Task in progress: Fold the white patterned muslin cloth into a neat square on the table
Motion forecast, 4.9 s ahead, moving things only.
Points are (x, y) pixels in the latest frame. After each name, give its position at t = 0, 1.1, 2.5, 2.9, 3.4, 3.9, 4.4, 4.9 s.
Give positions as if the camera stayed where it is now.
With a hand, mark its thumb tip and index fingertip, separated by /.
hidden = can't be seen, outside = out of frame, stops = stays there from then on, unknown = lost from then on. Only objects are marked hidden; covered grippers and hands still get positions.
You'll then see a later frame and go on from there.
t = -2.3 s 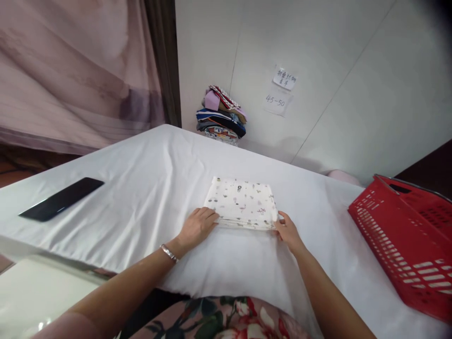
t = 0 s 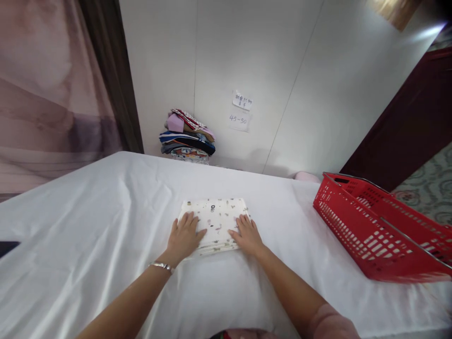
left hand: (203, 230)/(198, 218) (202, 231)/(197, 219) (202, 231)/(198, 220) (203, 231)/(199, 220) (204, 231)/(199, 220) (204, 230)/(199, 220) (202, 234)/(199, 223) (207, 215)/(201, 205)
right hand: (231, 231)/(235, 219) (248, 217)/(248, 218) (246, 209)/(245, 213) (250, 219)/(247, 224) (252, 223)/(252, 230) (254, 231)/(255, 237) (229, 229)/(234, 215) (230, 229)/(235, 217)

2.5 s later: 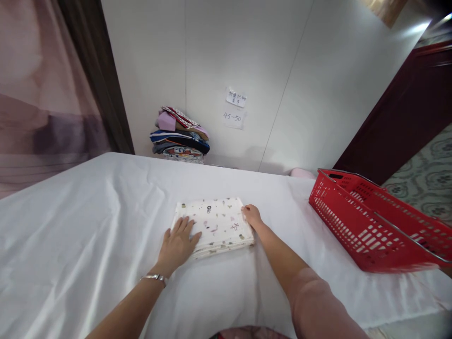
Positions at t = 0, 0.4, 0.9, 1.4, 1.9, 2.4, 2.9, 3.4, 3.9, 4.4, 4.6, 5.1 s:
left hand: (197, 233)/(194, 222) (198, 233)/(194, 221) (199, 233)/(194, 221) (199, 232)/(194, 222) (198, 236)/(194, 224) (203, 216)/(196, 206) (202, 217)/(195, 207) (200, 218)/(195, 209) (179, 230)/(171, 223) (154, 233)/(158, 231) (152, 245)/(156, 237) (158, 256)/(161, 245)
right hand: (243, 208)/(242, 212) (247, 218)/(244, 223) (249, 222)/(249, 229) (251, 230)/(252, 236) (226, 229)/(230, 215) (227, 229)/(232, 217) (220, 211)/(226, 200) (223, 210)/(228, 201) (243, 227)/(246, 215) (242, 236)/(242, 225) (236, 244)/(232, 237) (202, 252)/(194, 243)

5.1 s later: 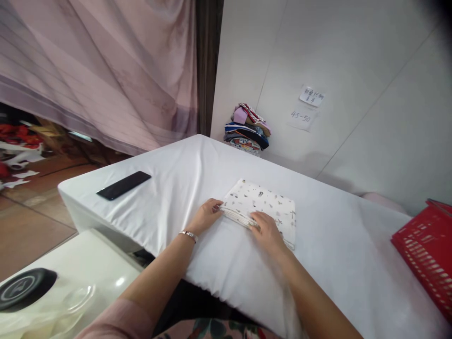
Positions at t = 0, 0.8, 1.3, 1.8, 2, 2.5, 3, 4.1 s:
right hand: (252, 225)/(247, 215) (228, 212)/(226, 207) (229, 211)/(226, 207) (230, 212)/(227, 208) (230, 212)/(227, 208) (230, 211)/(227, 206) (229, 212)/(226, 208) (228, 212)/(223, 209)

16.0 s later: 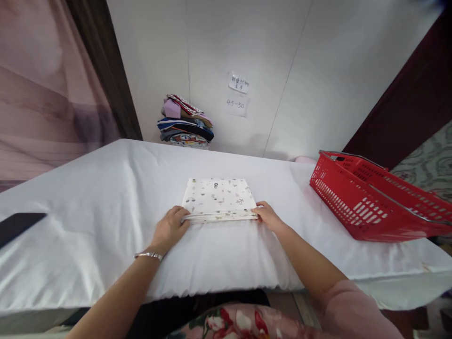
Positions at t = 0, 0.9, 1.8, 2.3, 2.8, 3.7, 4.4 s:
left hand: (186, 219)/(190, 216) (248, 214)/(250, 209) (249, 211)/(249, 210) (249, 214)/(250, 213) (249, 208)/(248, 207) (249, 211)/(250, 209) (252, 215)/(252, 214)

